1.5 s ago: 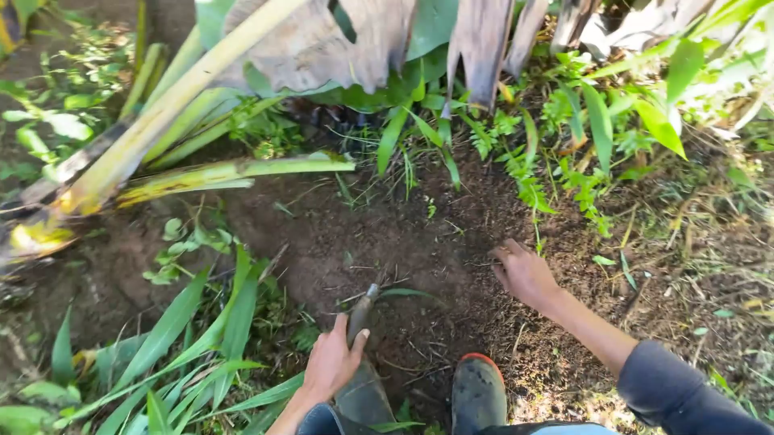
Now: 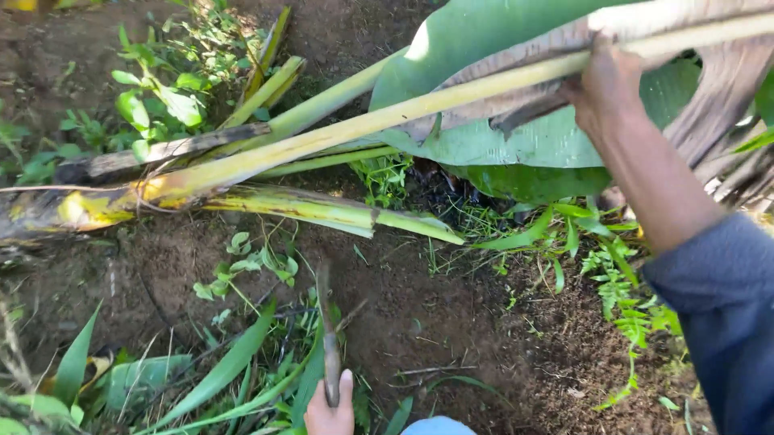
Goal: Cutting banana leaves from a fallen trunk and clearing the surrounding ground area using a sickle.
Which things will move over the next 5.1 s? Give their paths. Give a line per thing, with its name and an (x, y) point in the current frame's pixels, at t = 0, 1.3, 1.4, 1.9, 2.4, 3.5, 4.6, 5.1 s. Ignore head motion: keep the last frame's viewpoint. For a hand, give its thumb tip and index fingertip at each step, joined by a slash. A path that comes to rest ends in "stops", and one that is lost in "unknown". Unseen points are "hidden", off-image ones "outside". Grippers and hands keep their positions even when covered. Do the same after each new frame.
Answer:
sickle with wooden handle: (329, 335) (300, 259) (299, 237) (276, 165) (261, 131) (412, 179) (432, 273) (468, 270)
dried brown banana leaf: (641, 54) (650, 53) (643, 45) outside (471, 8) outside stops
left hand: (347, 371)/(342, 400) (306, 238)/(303, 243) (297, 213)/(296, 219) (300, 146)/(299, 152) (296, 110)/(300, 137) (477, 211)/(476, 208) (485, 271)/(467, 276) (493, 290)/(500, 301)
right hand: (600, 34)/(593, 44) (555, 49)/(533, 64) (556, 30)/(538, 43) outside outside (650, 256)/(650, 254) (546, 233)/(552, 214) (564, 123)/(579, 119)

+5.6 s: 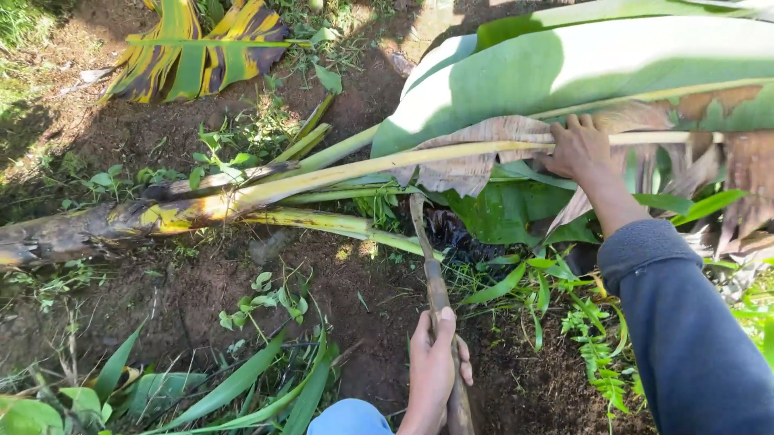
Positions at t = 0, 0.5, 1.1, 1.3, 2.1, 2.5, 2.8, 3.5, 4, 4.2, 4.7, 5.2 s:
sickle with wooden handle: (434, 278) (369, 229) (370, 299) (369, 284) (335, 340) (401, 330) (243, 363) (176, 425) (366, 324) (409, 317) (433, 337) (432, 315)
dried brown banana leaf: (617, 143) (579, 221) (609, 266) (638, 277) (647, 297) (648, 309) (553, 145) (513, 199) (489, 232) (507, 231) (546, 246) (531, 236)
left hand: (448, 309)/(457, 318) (379, 238)/(390, 266) (379, 332)/(375, 353) (378, 324)/(357, 334) (342, 377)/(333, 399) (407, 368)/(399, 379) (314, 396)/(330, 403) outside (363, 382)/(354, 381) (411, 360)/(395, 363) (438, 376)/(410, 367) (441, 353)/(416, 359)
right hand: (529, 154)/(554, 128) (534, 200)/(577, 214) (540, 228)/(585, 251) (540, 245)/(572, 252) (598, 275)/(638, 290) (515, 275)/(536, 273) (573, 123)/(586, 147) unknown

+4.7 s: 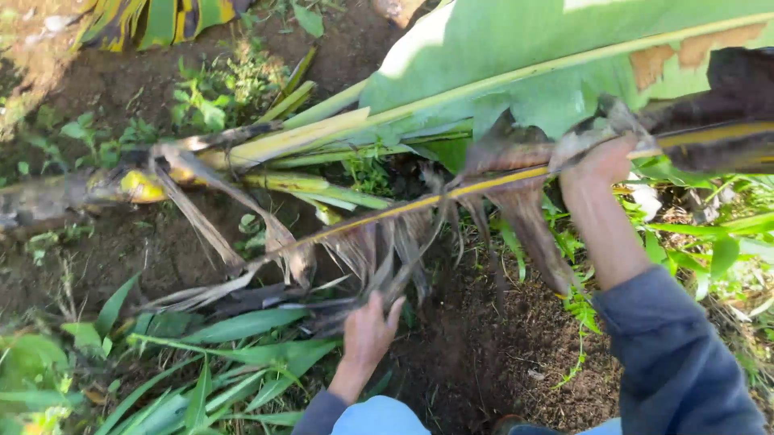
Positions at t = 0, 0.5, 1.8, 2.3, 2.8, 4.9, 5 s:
sickle with wooden handle: (405, 268) (402, 244) (369, 381) (368, 382) (371, 381) hidden (388, 272)
dried brown banana leaf: (514, 175) (501, 165) (281, 246) (288, 241) (236, 254) hidden hidden
broad pale green banana leaf with brown patch: (580, 60) (580, 60) (580, 60) (580, 60) (580, 60) (578, 17) (584, 35)
left hand: (409, 303)/(383, 298) (409, 278)/(388, 287) (373, 417)/outside (371, 421)/outside (376, 417)/outside unknown
right hand: (616, 118)/(601, 130) (578, 123)/(563, 142) (349, 243)/(335, 223) (352, 268)/(353, 234) (328, 267)/(335, 251) (561, 53)/(549, 55) (584, 63)/(558, 76)

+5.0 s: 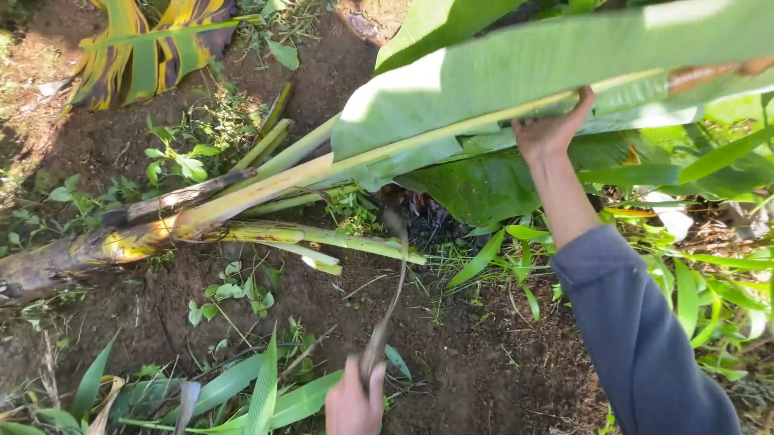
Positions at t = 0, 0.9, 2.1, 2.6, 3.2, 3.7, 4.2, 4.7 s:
sickle with wooden handle: (380, 332) (382, 312) outside (162, 419) outside outside outside outside
broad pale green banana leaf with brown patch: (556, 91) (623, 85) (411, 234) (352, 258) (316, 288) (181, 351) outside (167, 429)
left hand: (379, 364)/(371, 372) (390, 338)/(388, 358) outside outside outside outside outside outside
right hand: (582, 83)/(556, 94) (545, 106)/(542, 110) (436, 206)/(440, 158) (383, 189)/(416, 177) (338, 253)/(370, 232) (161, 338)/(165, 311) (267, 406)/(269, 383) (207, 358)/(223, 343)

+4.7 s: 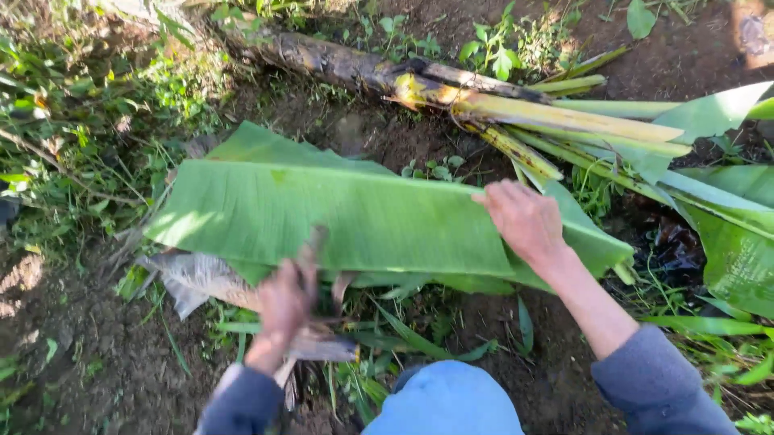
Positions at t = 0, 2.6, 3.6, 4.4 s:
sickle with wooden handle: (310, 256) hidden (560, 224) (628, 246)
broad pale green banana leaf with brown patch: (375, 217) (346, 179) stops
rolled young banana leaf: (726, 203) outside outside outside
right hand: (479, 196)/(490, 195) outside (765, 300)/outside outside

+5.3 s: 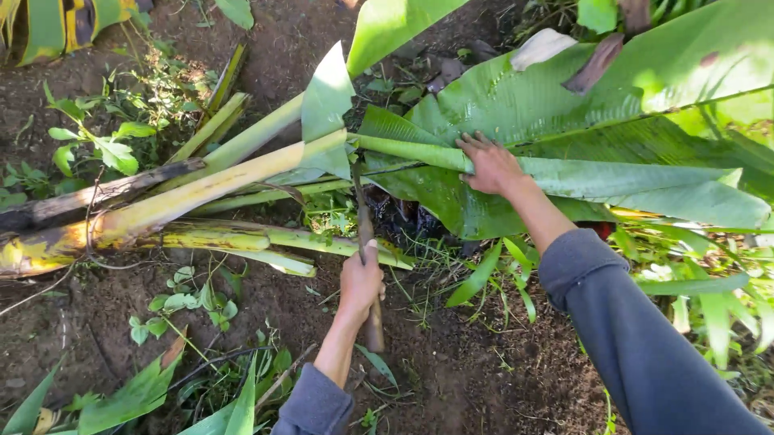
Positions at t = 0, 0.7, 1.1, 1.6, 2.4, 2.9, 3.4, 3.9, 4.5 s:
sickle with wooden handle: (364, 217) (370, 235) (375, 247) (366, 245) (357, 251) (353, 296) (341, 282) (345, 294) (333, 336)
rolled young banana leaf: (574, 179) (556, 165) (553, 169) (562, 175) (556, 179) (558, 205) (571, 177) (587, 221) (587, 219)
glossy dark green banana leaf: (605, 115) (576, 119) (576, 133) (608, 130) (590, 145) (579, 161) (550, 153) (572, 194) (590, 194)
left hand: (372, 245)/(383, 265) (379, 270)/(377, 286) (382, 276)/(370, 293) (370, 274)/(356, 288) (363, 292)/(354, 309) (360, 335)/(359, 357) (355, 326)/(346, 342) (347, 344)/(338, 353) (331, 378)/(305, 379)
right hand: (466, 178)/(460, 143) (442, 178)/(465, 159) (443, 179)/(469, 167) (438, 185)/(469, 179) (441, 209)/(475, 196) (436, 219)/(469, 207) (441, 217)/(477, 196) (433, 243)/(466, 221) (430, 254)/(456, 227)

